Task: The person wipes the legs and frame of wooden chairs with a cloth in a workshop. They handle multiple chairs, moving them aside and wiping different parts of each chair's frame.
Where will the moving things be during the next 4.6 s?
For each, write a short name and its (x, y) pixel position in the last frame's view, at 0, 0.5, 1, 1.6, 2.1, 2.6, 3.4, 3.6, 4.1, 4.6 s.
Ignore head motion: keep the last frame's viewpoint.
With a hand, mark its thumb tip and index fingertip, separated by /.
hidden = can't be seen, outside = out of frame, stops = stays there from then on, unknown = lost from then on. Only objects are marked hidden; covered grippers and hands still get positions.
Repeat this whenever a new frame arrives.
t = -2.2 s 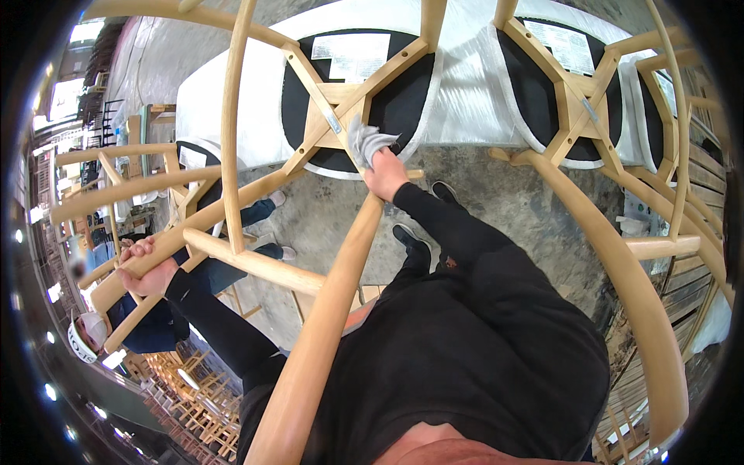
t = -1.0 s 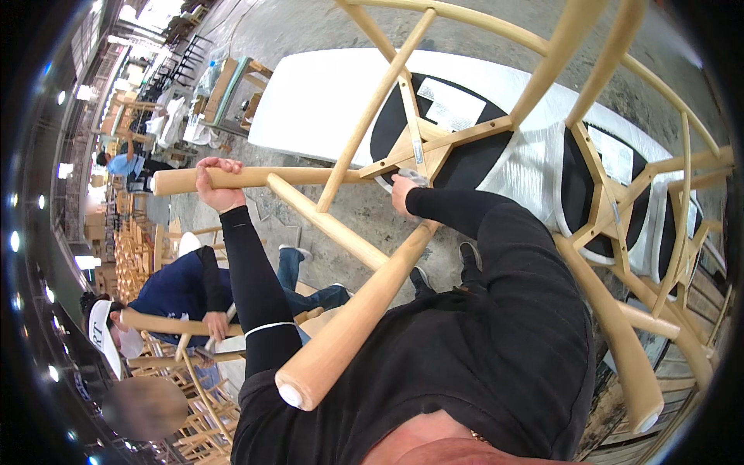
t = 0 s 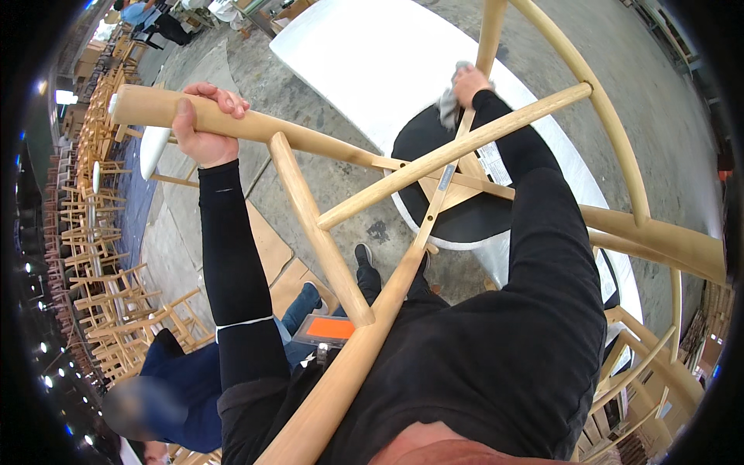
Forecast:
wooden chair with white seat: (446, 178) (457, 191) (455, 190) (455, 201) (460, 205) (452, 205) (451, 237) (453, 245) (408, 344) (342, 439)
grey cloth: (453, 96) (459, 166) (451, 306) (440, 373) (526, 352) (536, 338) stops
left hand: (179, 105)/(210, 88) (179, 96)/(207, 79) (195, 59)/(220, 53) (224, 38)/(250, 36) (215, 62)/(228, 67) (213, 72)/(224, 75) (301, 163)/(311, 153) (324, 178)/(328, 174) (216, 270)/(221, 250) (196, 358)/(202, 337)
right hand: (460, 96)/(462, 92) (408, 143)/(413, 143) (454, 222)/(434, 226) (472, 310)/(463, 297) (536, 284)/(532, 284) (460, 285)/(474, 270) (649, 209)/(654, 210) (648, 207)/(651, 208) (632, 330)/(639, 320) (541, 456)/(563, 453)

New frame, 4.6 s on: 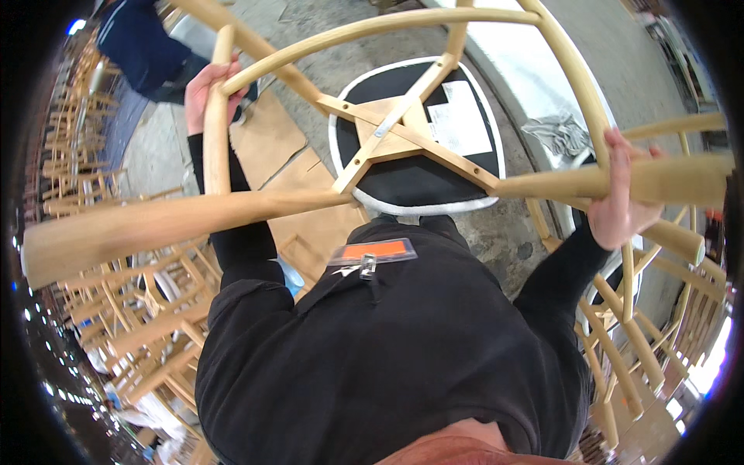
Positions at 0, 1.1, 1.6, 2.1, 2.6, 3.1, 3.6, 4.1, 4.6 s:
wooden chair with white seat: (386, 128) (420, 176) (422, 161) (453, 198) (457, 218) (459, 246) (466, 308) (392, 370) (345, 322)
left hand: (227, 78)/(244, 68) (230, 67)/(247, 52) (233, 83)/(245, 67) (215, 147)/(221, 120) (209, 137)/(220, 108) (216, 117)/(228, 88) (216, 112)/(246, 76) (202, 53)/(273, 32) (494, 51)/(473, 65)
right hand: (611, 165)/(629, 156) (592, 264)/(618, 269) (561, 269)/(582, 277) (565, 338)/(584, 330) (541, 362)/(560, 359) (514, 386)/(529, 386) (489, 415)/(502, 415) (421, 442)/(435, 444) (457, 423)/(469, 422)

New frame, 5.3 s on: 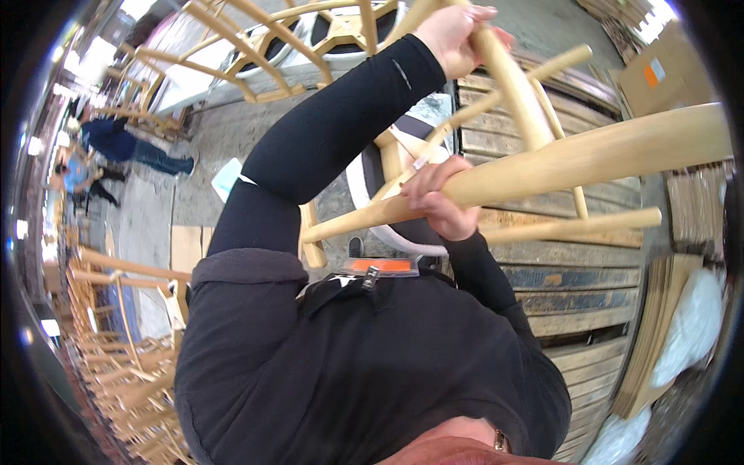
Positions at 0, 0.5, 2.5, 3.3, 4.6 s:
wooden chair with white seat: (413, 169) (490, 212) (690, 314) (710, 318) (710, 318)
left hand: (488, 6)/(492, 21) (346, 168)/(352, 184) unknown
right hand: (423, 198)/(437, 190) (627, 195)/(624, 180) (671, 263)/(677, 251) (478, 392)/(473, 398) (469, 233)/(473, 239)

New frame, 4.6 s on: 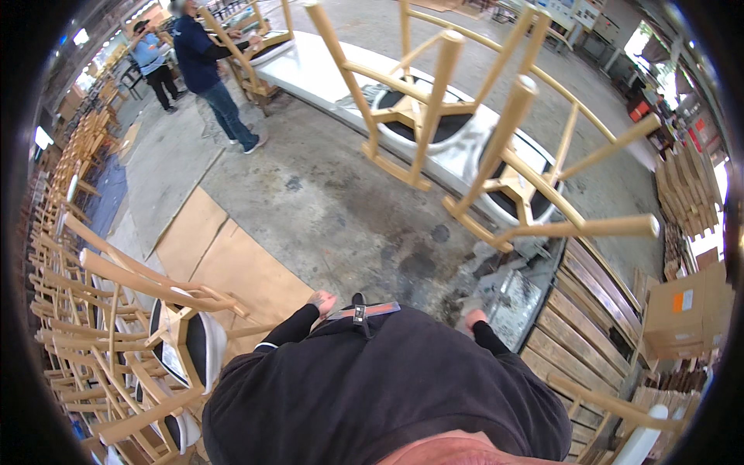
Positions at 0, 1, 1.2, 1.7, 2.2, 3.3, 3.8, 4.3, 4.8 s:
grey cloth: (365, 95) (365, 95) (365, 95) (375, 103) (295, 59) (359, 55) (373, 97) (368, 98) (366, 97)
left hand: (335, 297)/(328, 307) (245, 244)/(246, 256) (210, 206)/(211, 217) (213, 141)/(212, 149) (260, 67)/(269, 74) (276, 74)/(272, 77) (236, 117)/(235, 120) (248, 115)/(246, 119) (258, 118)/(256, 121)
right hand: (453, 317)/(454, 321) (311, 110)/(316, 107) (331, 101)/(341, 99) (362, 109)/(380, 107) (302, 64)/(304, 67) (370, 48)/(382, 51) (357, 104)/(380, 96) stops

